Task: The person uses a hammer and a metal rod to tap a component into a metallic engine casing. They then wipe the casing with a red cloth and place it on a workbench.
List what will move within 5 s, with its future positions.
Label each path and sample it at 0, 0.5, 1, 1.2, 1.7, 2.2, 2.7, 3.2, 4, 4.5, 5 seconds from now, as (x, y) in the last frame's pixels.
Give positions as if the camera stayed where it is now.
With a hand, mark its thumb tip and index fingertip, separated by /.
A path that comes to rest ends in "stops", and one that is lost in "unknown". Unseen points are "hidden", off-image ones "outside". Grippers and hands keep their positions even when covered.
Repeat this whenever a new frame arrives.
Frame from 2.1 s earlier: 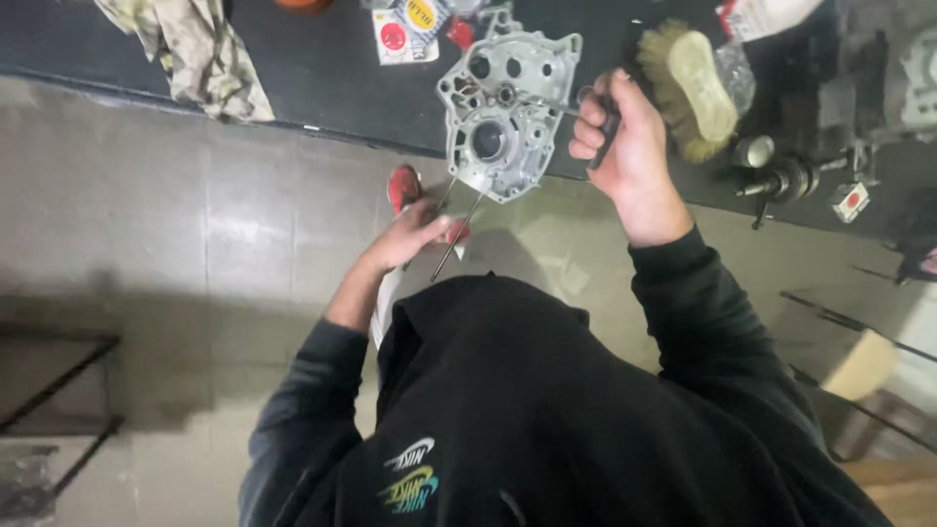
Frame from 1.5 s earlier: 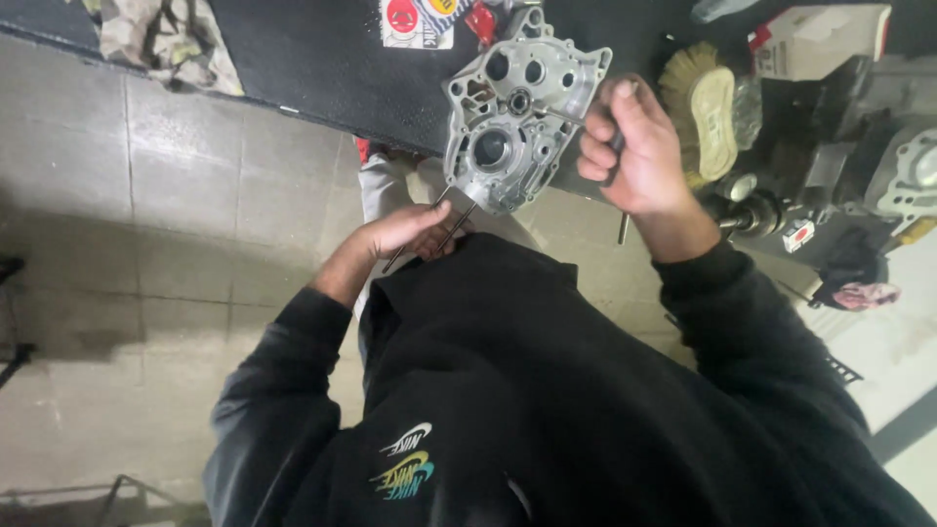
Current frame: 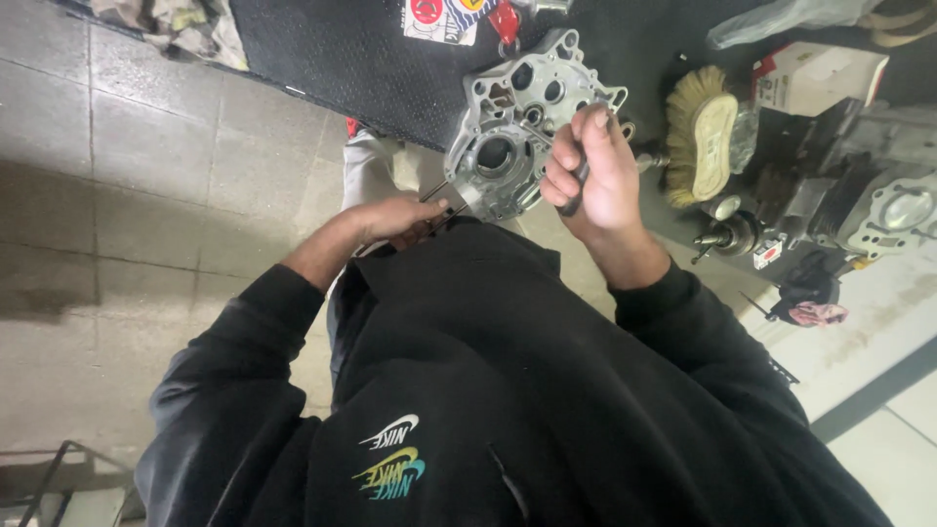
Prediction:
silver engine casing half: (527, 132) (523, 142) (539, 117) (560, 130) (567, 175) (558, 162) (553, 162) (548, 155) (552, 161) (550, 162) (546, 156)
black T-handle wrench: (583, 170) hidden hidden hidden (608, 177) (599, 149) (591, 125) (579, 119) (591, 129) (590, 122) (582, 140)
left hand: (444, 202)/(442, 230) (441, 205)/(439, 204) (464, 191)/(437, 221) (465, 181)/(433, 169) (592, 144)/(602, 127) (583, 138)/(581, 128) (576, 132)/(584, 121) (563, 121)/(567, 116) (578, 144)/(587, 126) (574, 138)/(576, 128) (569, 142)/(569, 119)
right hand: (604, 114)/(581, 132) (552, 227)/(556, 222) (580, 215)/(571, 158) (578, 189)/(597, 144) (609, 221)/(624, 184) (592, 205)/(593, 166) (586, 161)/(604, 131) (581, 174)/(588, 154) (592, 203)/(592, 178) (573, 195)/(605, 100) (610, 247)/(613, 198)

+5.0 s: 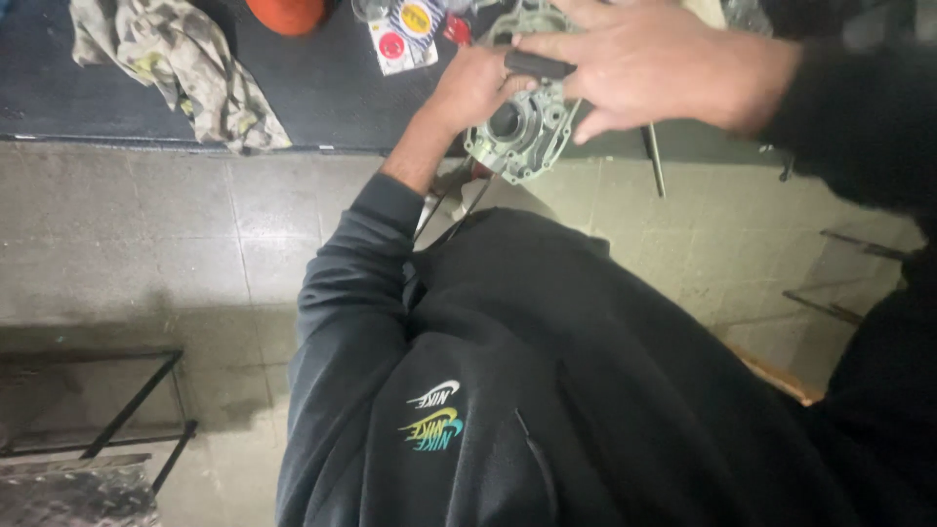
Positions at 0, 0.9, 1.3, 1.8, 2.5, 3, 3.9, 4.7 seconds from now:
black T-handle wrench: (536, 66) (546, 52) (531, 61) (527, 51) (532, 49) (533, 52) (534, 62) (536, 43)
left hand: (540, 83)/(534, 65) (539, 80)/(536, 63) (516, 75)/(541, 53) (527, 77)/(531, 64) (535, 78)/(538, 62) stops
right hand: (591, 140)/(570, 92) (546, 79)/(547, 4) (537, 123)/(514, 66) (584, 138)/(570, 93) (593, 119)/(570, 74) (530, 109)/(519, 23) (558, 122)/(509, 56) (574, 130)/(566, 98)

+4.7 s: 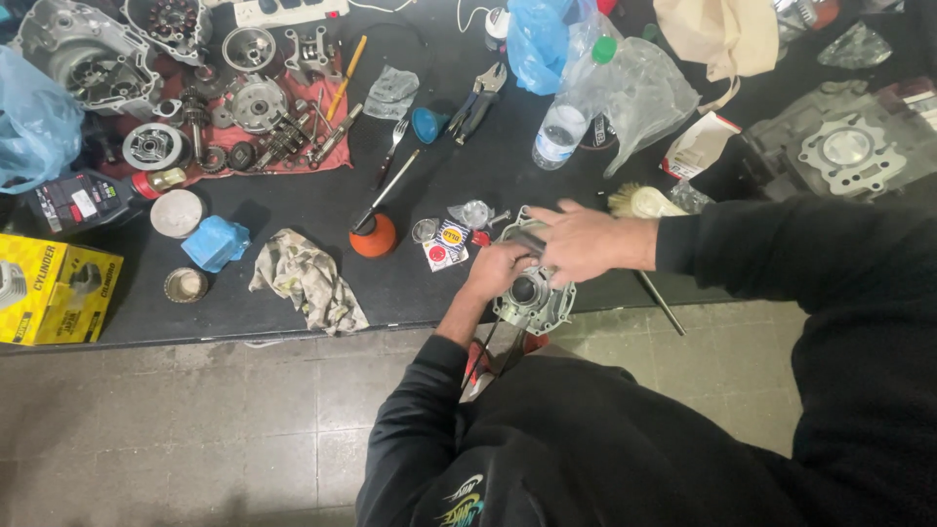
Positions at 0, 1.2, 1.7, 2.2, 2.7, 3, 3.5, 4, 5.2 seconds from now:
right hand: (565, 290)/(555, 271) (525, 273)/(532, 236) (541, 281)/(536, 258) (571, 289)/(563, 254) (558, 293)/(562, 268) (537, 272)/(544, 228) (552, 263)/(574, 244) (533, 265)/(560, 246) (567, 267)/(574, 259)

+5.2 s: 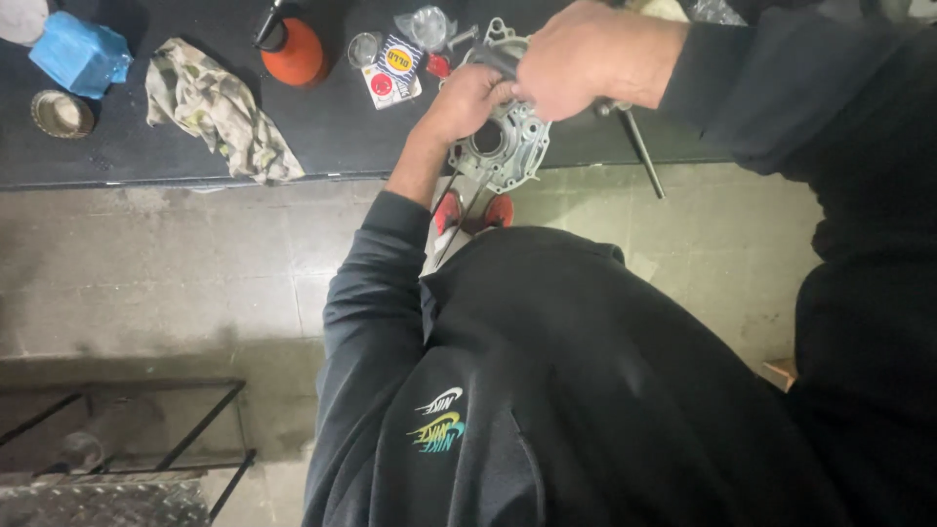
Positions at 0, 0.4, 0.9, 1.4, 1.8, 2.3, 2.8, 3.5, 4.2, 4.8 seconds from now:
black T-handle wrench: (498, 60) (505, 65) (505, 56) (500, 65) (487, 86) (540, 35) (549, 40) (552, 55) (546, 75) (544, 78)
left hand: (519, 89)/(516, 86) (520, 94)/(519, 81) (522, 91)/(520, 83) (504, 94)/(491, 77) (513, 93)/(509, 67) (491, 101)/(497, 86) (492, 111)/(497, 100) (506, 30)/(506, 5) (518, 100)/(541, 79) (528, 91)/(531, 83)
right hand: (536, 106)/(547, 96) (525, 93)/(530, 55) (532, 155)/(494, 118) (529, 42)/(529, 17) (515, 110)/(493, 37) (537, 56)/(535, 21) (552, 63)/(561, 33) (551, 89)/(561, 52) (533, 68)/(533, 76) (565, 78)/(568, 21)

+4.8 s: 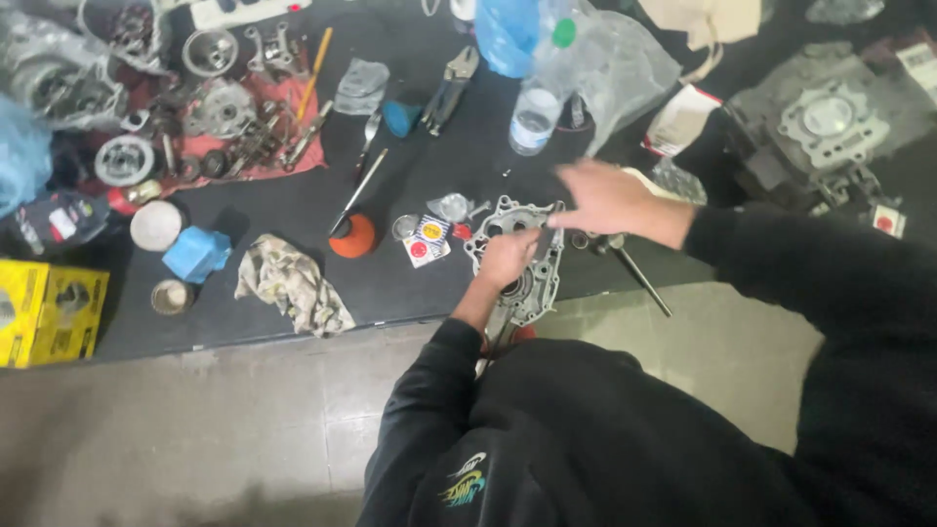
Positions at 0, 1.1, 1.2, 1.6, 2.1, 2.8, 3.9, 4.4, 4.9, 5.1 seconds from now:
black T-handle wrench: (548, 234) (537, 236) (535, 239) (551, 230) (534, 227) (530, 226) (533, 217) (534, 224) (538, 237) (535, 223)
right hand: (564, 234)/(559, 196) (538, 235)/(554, 243) (557, 256)/(533, 242) (549, 256)/(525, 206) (573, 274)/(562, 250) (572, 270)/(545, 247) (528, 250)/(534, 195) (563, 273)/(568, 251) (555, 266)/(537, 238) (572, 272)/(571, 241)

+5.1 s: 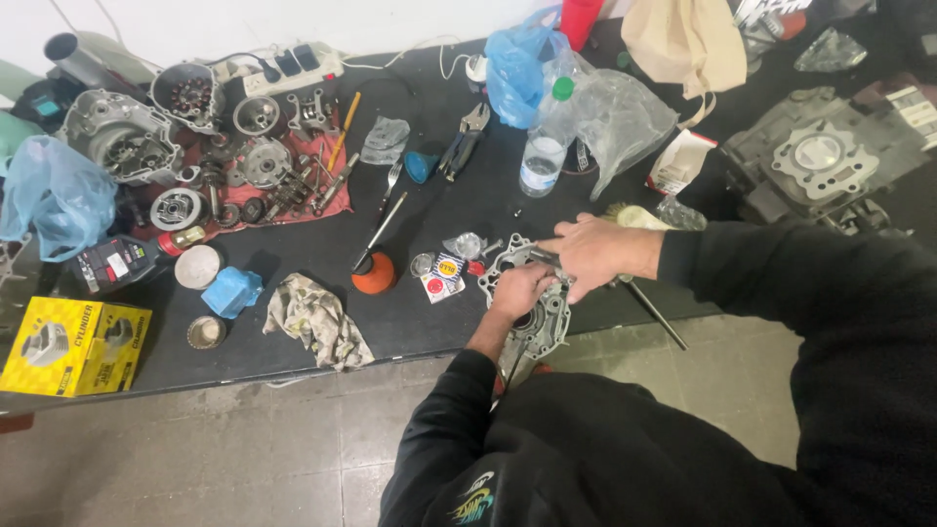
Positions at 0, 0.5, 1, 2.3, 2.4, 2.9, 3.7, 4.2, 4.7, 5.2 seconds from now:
black T-handle wrench: (545, 258) (542, 269) (542, 254) (540, 257) (546, 276) (543, 269) (542, 272) (553, 279) (548, 283) (557, 266)
left hand: (557, 281)/(553, 272) (554, 280)/(553, 270) (546, 280)/(549, 271) (544, 281)/(548, 273) (549, 281)/(554, 270) (546, 284)/(553, 266) (544, 286)/(552, 275) (547, 291)/(548, 274) stops
right hand: (581, 302)/(579, 273) (557, 294)/(531, 257) (535, 282)/(546, 238) (535, 288)/(536, 253) (551, 306)/(532, 279) (544, 295)/(539, 271) (558, 301)/(540, 281) (546, 294)/(538, 280) (546, 288)/(539, 281) (548, 281)/(544, 275)

